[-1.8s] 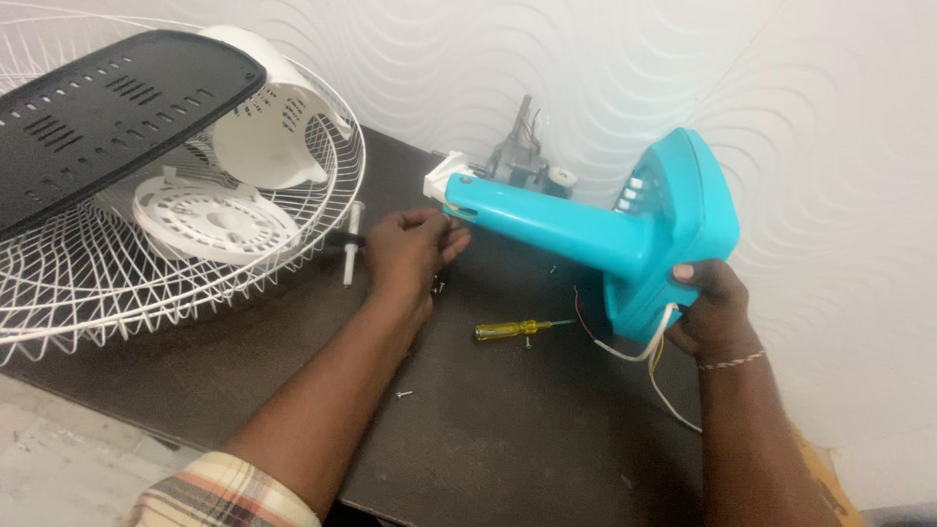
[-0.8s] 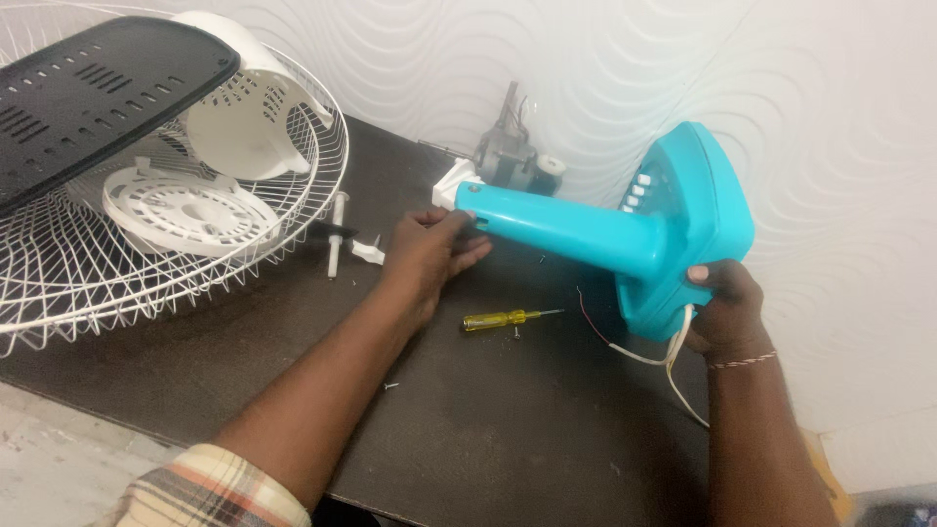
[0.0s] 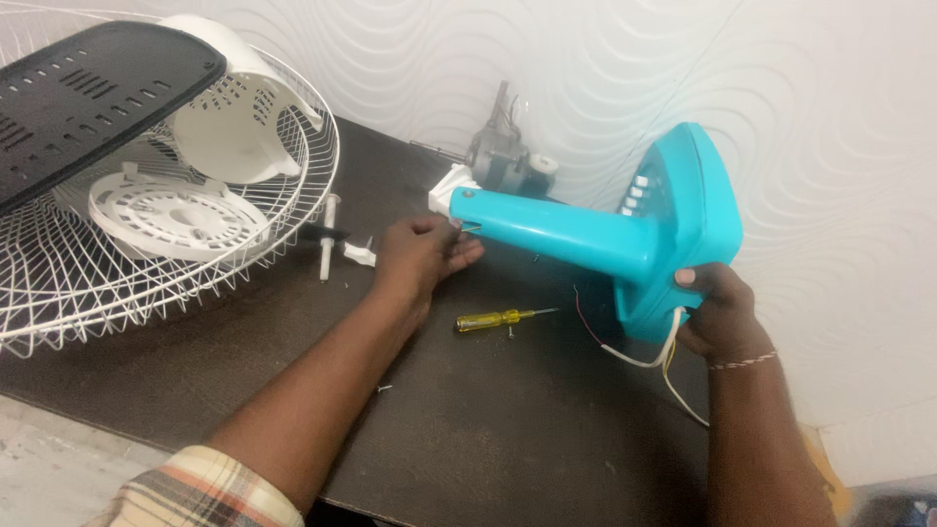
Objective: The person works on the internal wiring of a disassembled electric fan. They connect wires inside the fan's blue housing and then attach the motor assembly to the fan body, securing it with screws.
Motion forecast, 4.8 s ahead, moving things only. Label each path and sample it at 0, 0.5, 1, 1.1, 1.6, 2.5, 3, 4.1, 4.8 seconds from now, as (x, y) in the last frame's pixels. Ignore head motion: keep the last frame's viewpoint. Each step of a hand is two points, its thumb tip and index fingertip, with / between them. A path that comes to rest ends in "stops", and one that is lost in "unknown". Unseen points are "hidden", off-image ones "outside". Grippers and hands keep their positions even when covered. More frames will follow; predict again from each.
turquoise fan base and stand: (638, 242) (650, 248) (643, 247) (644, 248) (658, 248) stops
grey metal fan motor: (501, 154) (501, 154) (501, 154) (501, 154) (501, 154) (501, 154) (507, 154) (474, 153) (472, 161)
thin yellow wire: (468, 227) (459, 238) (442, 212) (443, 212) (479, 207) (491, 213) (501, 212) (503, 206) (497, 189)
left hand: (452, 223)/(451, 222) (434, 216)/(423, 208) (390, 189)/(375, 181) (392, 191)/(377, 183) (453, 196)/(424, 175) (410, 179)/(392, 162) (495, 136)/(458, 107) (462, 153)/(460, 134) (476, 172)/(473, 157)
right hand: (684, 273)/(652, 243) (686, 286)/(679, 274) (663, 282)/(699, 259) (681, 260)/(751, 246) (487, 229)/(495, 193) (499, 228)/(509, 228) (503, 228)/(514, 230) (507, 227)/(514, 225) (512, 191)/(516, 184)

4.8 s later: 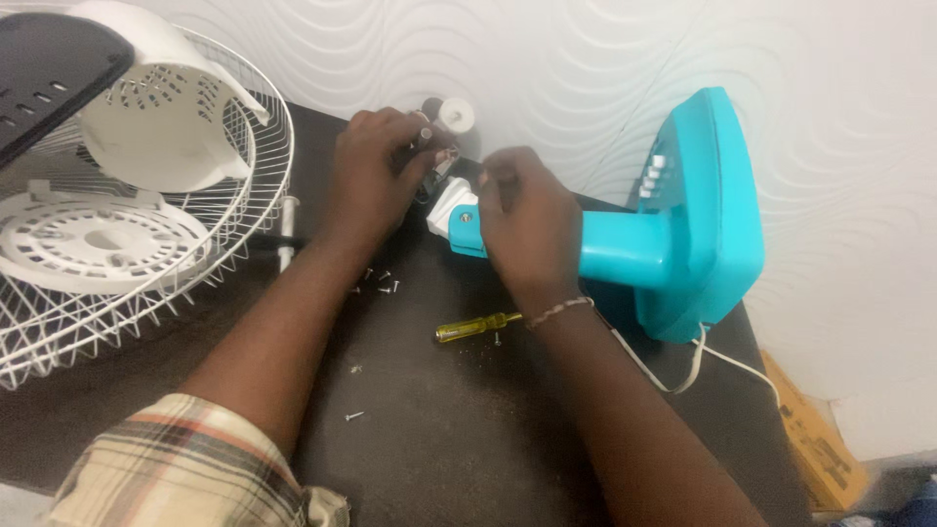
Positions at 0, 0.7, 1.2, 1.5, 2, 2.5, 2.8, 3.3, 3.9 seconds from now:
thin yellow wire: (468, 175) (462, 157) (461, 152) (464, 155) (470, 159) (468, 162) (468, 164) (468, 160) (459, 166)
left hand: (444, 156)/(439, 138) (448, 155)/(443, 146) (450, 155)/(445, 144) (459, 161)/(446, 150) (458, 165)/(450, 151) (461, 166)/(450, 152) (460, 166)/(450, 148) (455, 158)/(445, 144) (451, 153)/(442, 142)
right hand: (485, 176)/(490, 167) (471, 160)/(479, 153) (469, 164)/(481, 160) (470, 163)/(484, 154) (464, 164)/(484, 158) (463, 164)/(483, 167) (462, 165)/(482, 169) (463, 164)/(476, 170) (453, 172)/(460, 155)

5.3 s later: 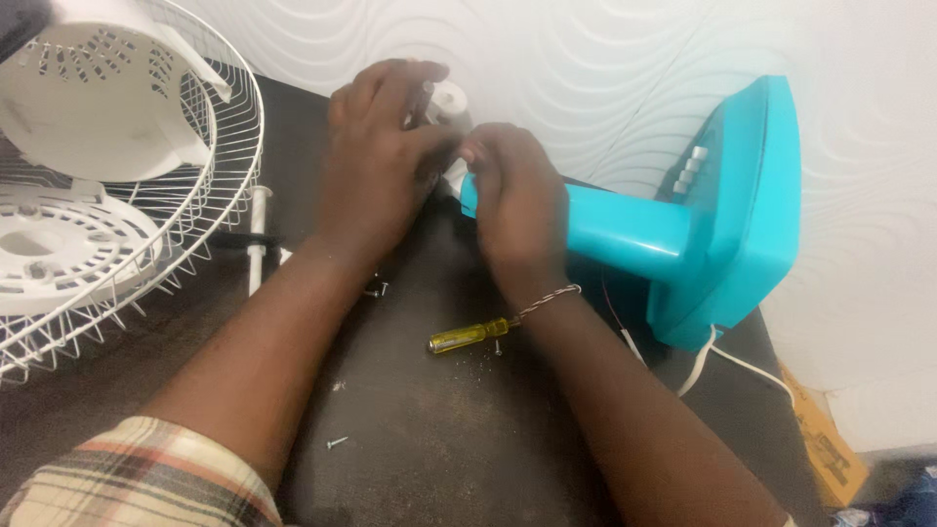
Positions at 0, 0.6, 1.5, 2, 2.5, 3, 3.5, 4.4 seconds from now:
thin yellow wire: hidden (481, 189) (457, 138) stops
left hand: (453, 152)/(452, 143) (459, 142)/(461, 134) (438, 124)/(433, 108) (447, 137)/(441, 114) (444, 135)/(444, 117) (448, 137)/(442, 120) stops
right hand: (474, 141)/(475, 140) (485, 147)/(480, 130) (453, 129)/(478, 107) (450, 136)/(491, 85) (450, 141)/(489, 84) (457, 141)/(486, 86) (459, 141)/(485, 88) (449, 144)/(467, 102)

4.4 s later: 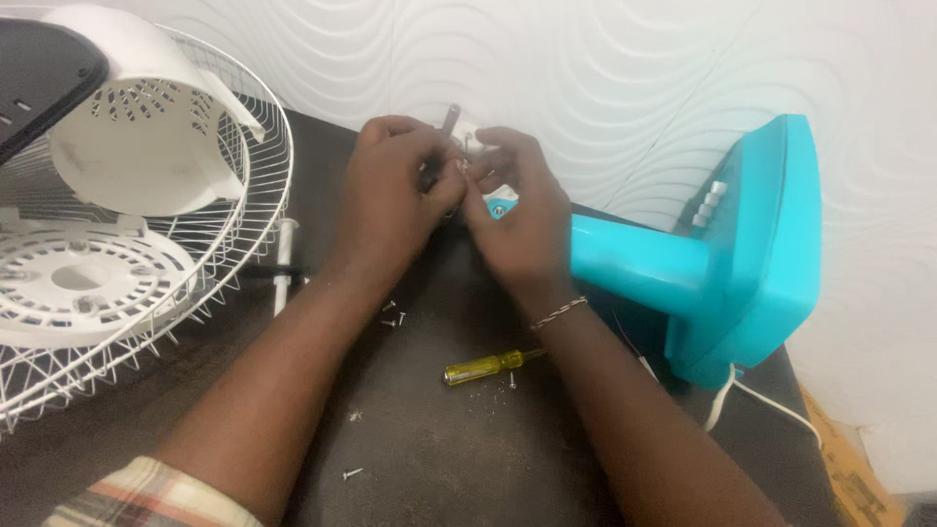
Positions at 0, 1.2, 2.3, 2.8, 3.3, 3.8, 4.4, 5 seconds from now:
thin yellow wire: (466, 165) (459, 182) (485, 207) (484, 201) (487, 203) (488, 201) (480, 212) (481, 216)
left hand: (457, 173)/(451, 158) (447, 172)/(437, 138) (461, 157)/(452, 155) (463, 162)/(464, 151) (472, 162)/(473, 145) (472, 153)/(468, 150) (464, 155)/(457, 149) (454, 154)/(449, 141)
right hand: (462, 176)/(480, 136) (466, 172)/(474, 163) (471, 163)/(480, 141) (478, 161)/(497, 137) (484, 161)/(503, 134) (479, 160)/(500, 121) (465, 167)/(482, 119) (465, 173)/(486, 119)

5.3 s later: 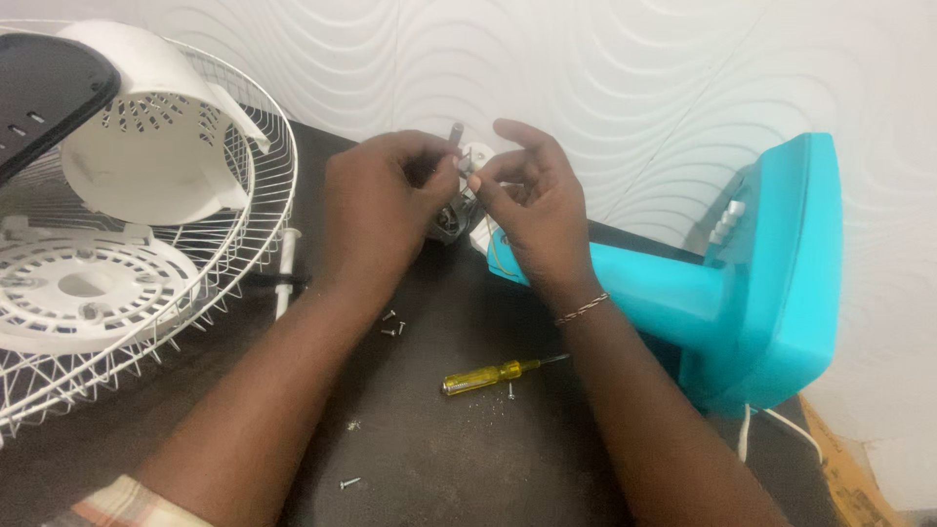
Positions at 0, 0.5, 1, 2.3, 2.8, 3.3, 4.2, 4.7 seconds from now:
thin yellow wire: (486, 227) (477, 180) (473, 184) (463, 191) (472, 212) (468, 200) (464, 189) (473, 216)
left hand: (451, 165)/(448, 153) (461, 173)/(459, 173) (461, 182)/(463, 180) (453, 193)/(442, 184) (454, 196)/(444, 204) (447, 171)/(442, 210) (453, 185)/(449, 195) (462, 185)/(443, 187)
right hand: (472, 183)/(497, 130) (468, 185)/(503, 122) (467, 189)/(497, 123) (460, 199)/(480, 126) (464, 198)/(444, 142) (463, 199)/(469, 120) (458, 185)/(482, 113) (463, 182)/(478, 143)

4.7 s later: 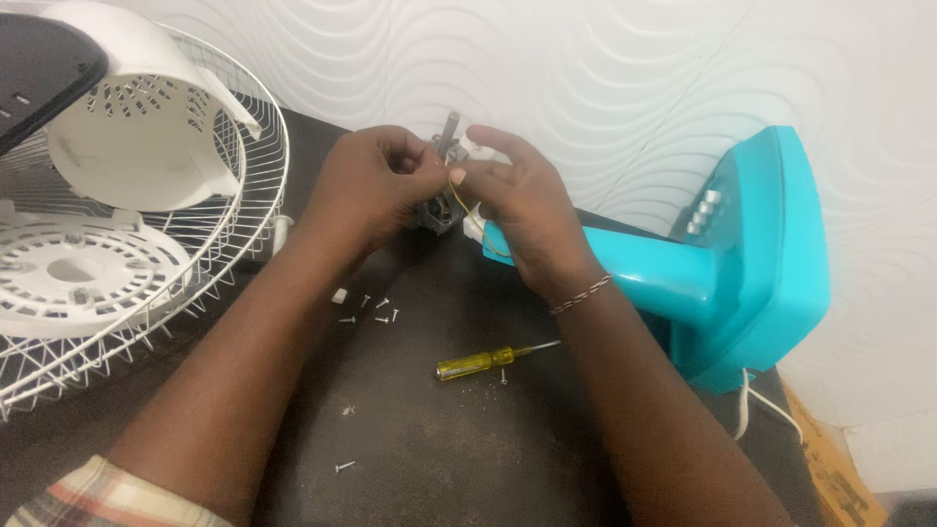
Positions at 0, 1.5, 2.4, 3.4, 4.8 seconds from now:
thin yellow wire: (464, 206) (446, 190) (449, 186) (469, 194) (450, 172)
left hand: (454, 176)/(435, 178) (436, 158)/(442, 196) (425, 182)/(415, 175) (448, 183)/(430, 194) (435, 158)/(438, 192)
right hand: (456, 172)/(469, 134) (450, 191)/(462, 112) (450, 192)/(476, 116) (453, 194)/(471, 115) (444, 179)/(458, 126)

